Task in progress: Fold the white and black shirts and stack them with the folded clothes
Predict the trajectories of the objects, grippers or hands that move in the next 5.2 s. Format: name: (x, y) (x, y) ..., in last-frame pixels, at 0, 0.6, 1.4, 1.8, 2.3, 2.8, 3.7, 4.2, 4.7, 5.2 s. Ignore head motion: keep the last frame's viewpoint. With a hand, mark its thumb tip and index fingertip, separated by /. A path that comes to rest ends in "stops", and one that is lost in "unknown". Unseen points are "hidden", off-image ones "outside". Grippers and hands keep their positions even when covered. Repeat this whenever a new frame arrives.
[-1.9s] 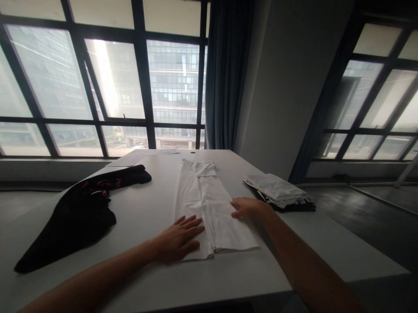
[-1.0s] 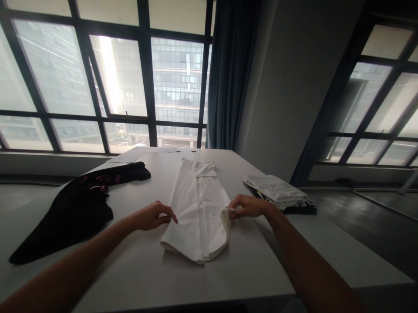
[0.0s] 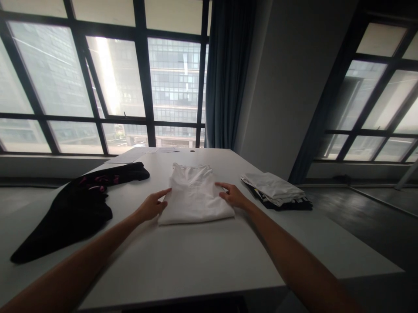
white shirt: (195, 195) (195, 195) (194, 195) (194, 194) (190, 204) (192, 211) stops
left hand: (171, 205)/(171, 191) (176, 188)/(172, 186) (169, 189)/(170, 187) (178, 206)/(179, 196) (175, 229)/(177, 211) (180, 203)/(179, 201) (189, 193)/(185, 196) (176, 202)/(168, 204) (169, 199)/(163, 203) (179, 217)/(183, 204)
right hand: (220, 196)/(215, 184) (218, 197)/(216, 187) (219, 195)/(216, 191) (208, 202)/(211, 192) (209, 211)/(209, 204) (208, 201)/(208, 193) (212, 191)/(213, 191) (213, 197)/(215, 192) (214, 196)/(215, 193) (205, 204)/(201, 196)

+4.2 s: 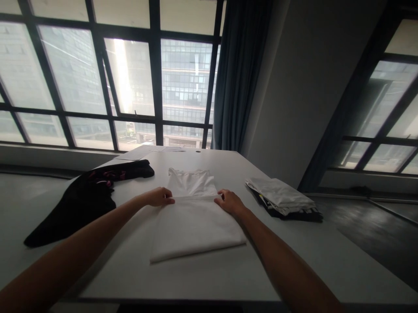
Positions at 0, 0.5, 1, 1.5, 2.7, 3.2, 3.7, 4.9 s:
white shirt: (195, 212) (194, 213) (193, 213) (193, 213) (191, 234) (189, 243) (189, 240) (189, 236)
left hand: (177, 202)/(169, 203) (171, 198)/(165, 202) (178, 218)/(184, 205) (170, 214)/(176, 202) (175, 215)/(170, 215) (172, 210)/(172, 201) (167, 190)/(163, 181) (161, 188)/(160, 190)
right hand: (215, 200)/(217, 195) (216, 199)/(217, 196) (206, 206)/(203, 198) (213, 206)/(211, 198) (208, 206)/(212, 211) (210, 207)/(211, 208) (211, 204)/(212, 195) (207, 191)/(209, 188)

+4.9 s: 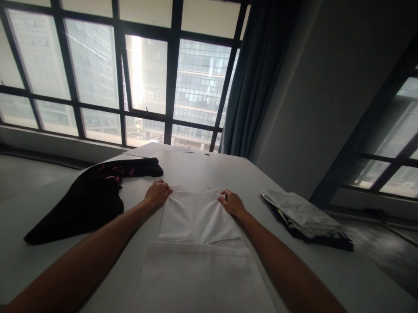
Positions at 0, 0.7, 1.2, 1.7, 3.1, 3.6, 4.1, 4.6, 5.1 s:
white shirt: (197, 247) (197, 252) (196, 251) (197, 251) (196, 242) (193, 243) (195, 240) (194, 239) (190, 235)
left hand: (171, 189)/(170, 192) (186, 204)/(180, 194) (169, 186)/(168, 181) (176, 196)/(175, 189) (193, 188)/(189, 190) (188, 191)/(183, 191) (186, 184)/(183, 183) (180, 194)/(177, 191) (168, 181)/(173, 176)
right hand: (220, 198)/(221, 195) (205, 202)/(207, 194) (216, 197)/(216, 197) (222, 202)/(221, 199) (223, 206)/(219, 199) (223, 206)/(218, 199) (228, 203)/(226, 194) (221, 201)/(220, 191) (216, 198)/(217, 192)

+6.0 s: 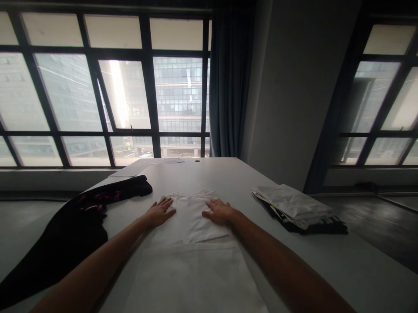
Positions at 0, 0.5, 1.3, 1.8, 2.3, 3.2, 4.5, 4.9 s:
white shirt: (188, 247) (193, 239) (195, 251) (194, 238) (194, 242) (195, 247) (200, 224) (198, 224)
left hand: (175, 209)/(174, 200) (170, 200)/(173, 194) (170, 233)/(169, 233) (166, 220)/(164, 220) (167, 221)/(167, 216) (160, 245)/(165, 245) (169, 235)/(172, 236) (192, 248)/(196, 227)
right hand: (205, 208)/(207, 200) (211, 201)/(211, 198) (226, 235)/(225, 230) (222, 220)/(221, 219) (223, 217)/(226, 214) (227, 234)/(222, 234) (236, 220)/(230, 217) (197, 233)/(195, 219)

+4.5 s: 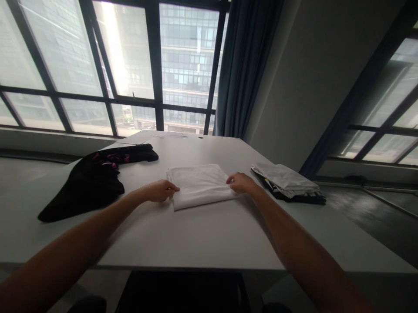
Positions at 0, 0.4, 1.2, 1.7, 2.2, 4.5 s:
white shirt: (201, 186) (200, 185) (200, 187) (198, 201) (202, 196) (224, 153)
left hand: (175, 190)/(177, 192) (194, 201)/(198, 188) (181, 183)/(178, 181) (184, 188)/(184, 181) (173, 178)/(172, 169) (186, 199)/(192, 188)
right hand: (232, 187)/(227, 184) (199, 192)/(197, 182) (218, 181)/(221, 172) (216, 185)/(217, 175) (220, 180)/(222, 169) (207, 159)/(205, 159)

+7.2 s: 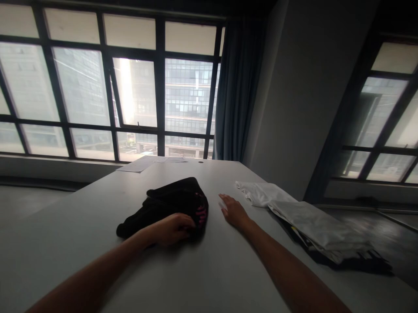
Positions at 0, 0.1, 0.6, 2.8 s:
black shirt with pink print: (173, 209) (183, 214) (182, 218) (175, 191)
left hand: (188, 234)/(194, 232) (192, 241)/(197, 236) (159, 216)/(161, 214) (141, 153)/(136, 153)
right hand: (224, 209)/(219, 195) (223, 209)/(217, 196) (223, 202)/(219, 203) (233, 160)/(238, 156)

